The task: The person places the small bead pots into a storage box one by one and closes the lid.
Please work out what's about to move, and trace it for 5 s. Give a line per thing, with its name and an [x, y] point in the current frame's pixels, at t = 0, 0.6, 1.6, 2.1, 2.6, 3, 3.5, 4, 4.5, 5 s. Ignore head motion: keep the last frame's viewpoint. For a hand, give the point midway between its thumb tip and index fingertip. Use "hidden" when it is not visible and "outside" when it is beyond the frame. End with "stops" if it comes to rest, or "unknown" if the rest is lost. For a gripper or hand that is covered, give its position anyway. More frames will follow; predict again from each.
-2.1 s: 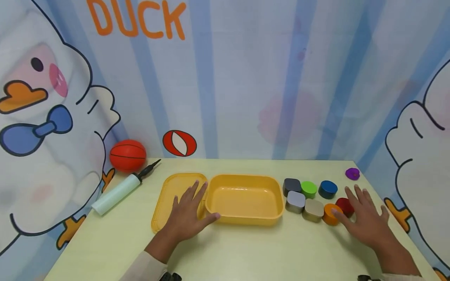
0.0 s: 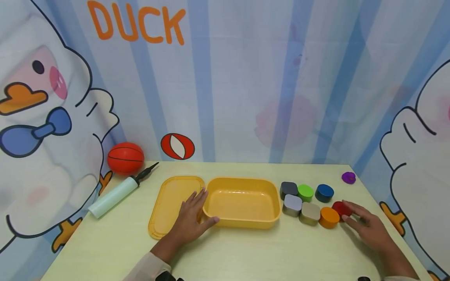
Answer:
red round bead pot: [341, 209] [340, 209] [342, 208] [347, 204] [343, 196] [330, 191] [306, 185] [285, 185] [269, 184] [255, 184]
right hand: [331, 202] [331, 204] [335, 203] [340, 198] [336, 193] [324, 188] [303, 183] [283, 184] [267, 182] [254, 182]

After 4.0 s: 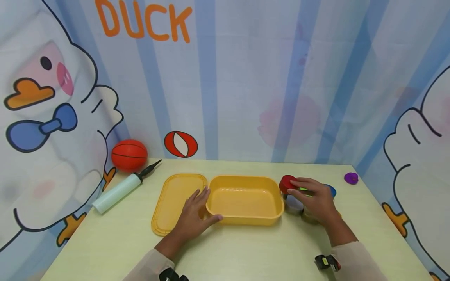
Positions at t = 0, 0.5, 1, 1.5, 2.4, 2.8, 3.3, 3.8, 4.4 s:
red round bead pot: [288, 184] [272, 183] [257, 183] [244, 184] [224, 188] [221, 190] stops
right hand: [285, 183] [270, 181] [256, 180] [244, 181] [224, 184] [222, 185] stops

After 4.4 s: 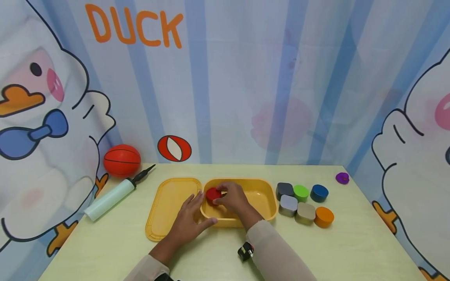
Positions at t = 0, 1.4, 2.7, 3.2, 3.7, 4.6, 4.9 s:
right hand: [215, 191] [229, 185] [272, 185] [291, 184] [307, 184] [313, 186] [312, 188]

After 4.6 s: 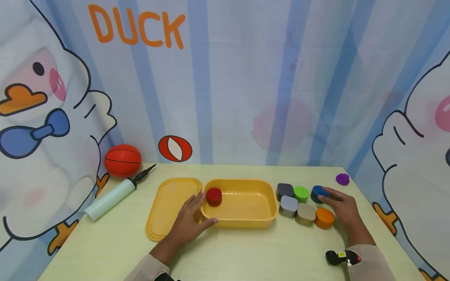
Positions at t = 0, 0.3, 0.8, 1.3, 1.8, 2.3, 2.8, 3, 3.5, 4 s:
blue round bead pot: [319, 194] [318, 193] [319, 194] [319, 193] [322, 188] [317, 183] [299, 181] [294, 181] [276, 182] [259, 184]
right hand: [313, 187] [312, 188] [312, 189] [313, 188] [315, 184] [311, 180] [295, 180] [290, 182] [275, 182] [258, 183]

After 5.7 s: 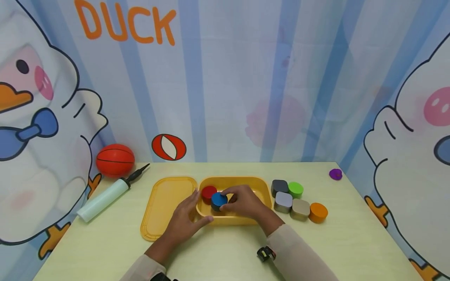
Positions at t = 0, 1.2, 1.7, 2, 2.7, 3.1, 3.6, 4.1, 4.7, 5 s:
blue round bead pot: [219, 201] [212, 206] [208, 207] stops
right hand: [220, 198] [216, 201] [217, 201] [221, 195] [247, 181] [264, 180] [282, 180] [290, 183] stops

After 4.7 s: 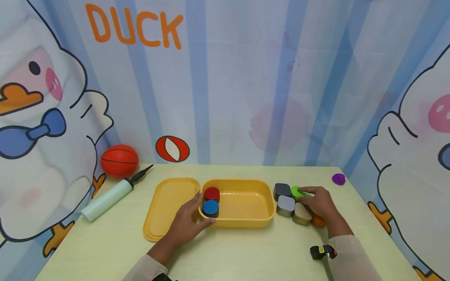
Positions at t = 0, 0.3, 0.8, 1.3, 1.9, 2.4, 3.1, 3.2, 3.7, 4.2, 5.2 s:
green round bead pot: [297, 192] [297, 193] [298, 192] [299, 185] [290, 181] [280, 179] [254, 180] [251, 180] [242, 183] [233, 186] [229, 194]
right hand: [291, 190] [291, 190] [294, 188] [294, 182] [286, 179] [277, 179] [253, 180] [250, 181] [241, 183] [233, 184] [230, 189]

